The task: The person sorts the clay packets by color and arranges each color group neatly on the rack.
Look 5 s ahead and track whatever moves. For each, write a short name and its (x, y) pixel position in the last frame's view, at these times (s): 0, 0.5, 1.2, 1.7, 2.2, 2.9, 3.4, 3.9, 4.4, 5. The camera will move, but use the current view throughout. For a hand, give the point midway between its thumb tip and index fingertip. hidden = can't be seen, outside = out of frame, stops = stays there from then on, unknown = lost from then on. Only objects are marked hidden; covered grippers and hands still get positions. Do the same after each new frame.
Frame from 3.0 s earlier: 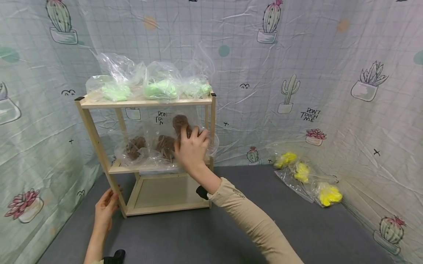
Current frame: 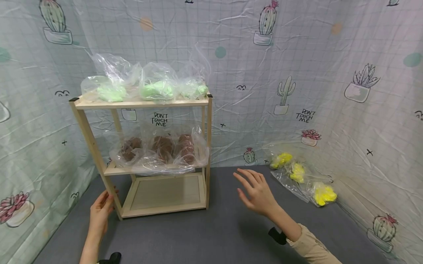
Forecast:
yellow clay in clear bag: (324, 194) (324, 194) (324, 193) (323, 195) (320, 195) (318, 201) (310, 203) (288, 203) (261, 202) (224, 209)
right hand: (234, 182) (286, 185) (315, 192) (315, 193) (314, 194) (311, 202) (303, 202) (281, 203) (255, 206) (220, 220)

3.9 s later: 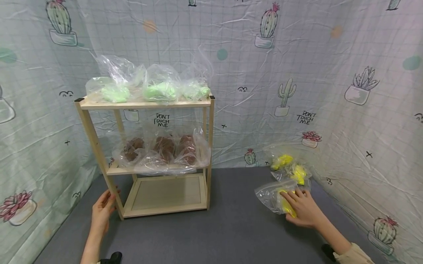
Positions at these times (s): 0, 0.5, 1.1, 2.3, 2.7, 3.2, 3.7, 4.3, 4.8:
yellow clay in clear bag: (288, 203) (262, 202) (226, 208) (179, 195) (176, 194) (170, 194) (159, 194) (152, 192) (153, 191)
right hand: (282, 203) (256, 206) (221, 220) (176, 202) (173, 199) (165, 199) (152, 200) (143, 201) (150, 203)

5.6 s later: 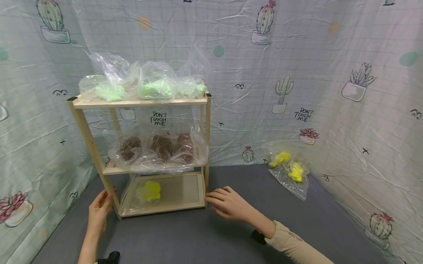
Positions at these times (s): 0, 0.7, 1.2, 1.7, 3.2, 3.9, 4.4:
yellow clay in clear bag: (296, 172) (296, 172) (296, 171) (295, 171) (292, 175) (276, 184) (254, 192)
right hand: (206, 204) (275, 175) (290, 174) (288, 176) (286, 182) (273, 196) (255, 208)

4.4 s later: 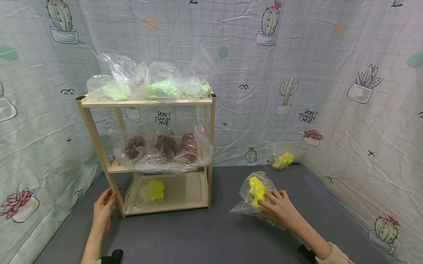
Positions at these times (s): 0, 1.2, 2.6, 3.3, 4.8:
yellow clay in clear bag: (257, 193) (198, 207) (174, 185) stops
right hand: (258, 208) (198, 225) (171, 193) (170, 194) (207, 198)

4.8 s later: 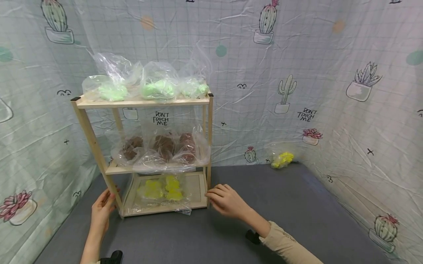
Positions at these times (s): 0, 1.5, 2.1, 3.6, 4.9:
yellow clay in clear bag: (283, 160) (283, 160) (281, 162) (248, 203) (193, 214)
right hand: (205, 199) (269, 149) (275, 158) (250, 190) (180, 199)

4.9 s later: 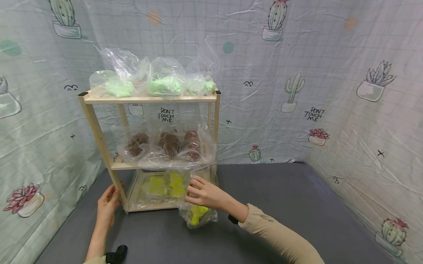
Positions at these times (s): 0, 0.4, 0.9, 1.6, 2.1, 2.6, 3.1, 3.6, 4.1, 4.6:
yellow clay in clear bag: (198, 213) (198, 206) (198, 208) (196, 211) (195, 212) (189, 208) (183, 185) (189, 178) (195, 176) (196, 177)
right hand: (184, 197) (184, 186) (184, 192) (192, 216) (192, 214) (186, 208) (179, 184) (185, 174) (191, 175) (190, 179)

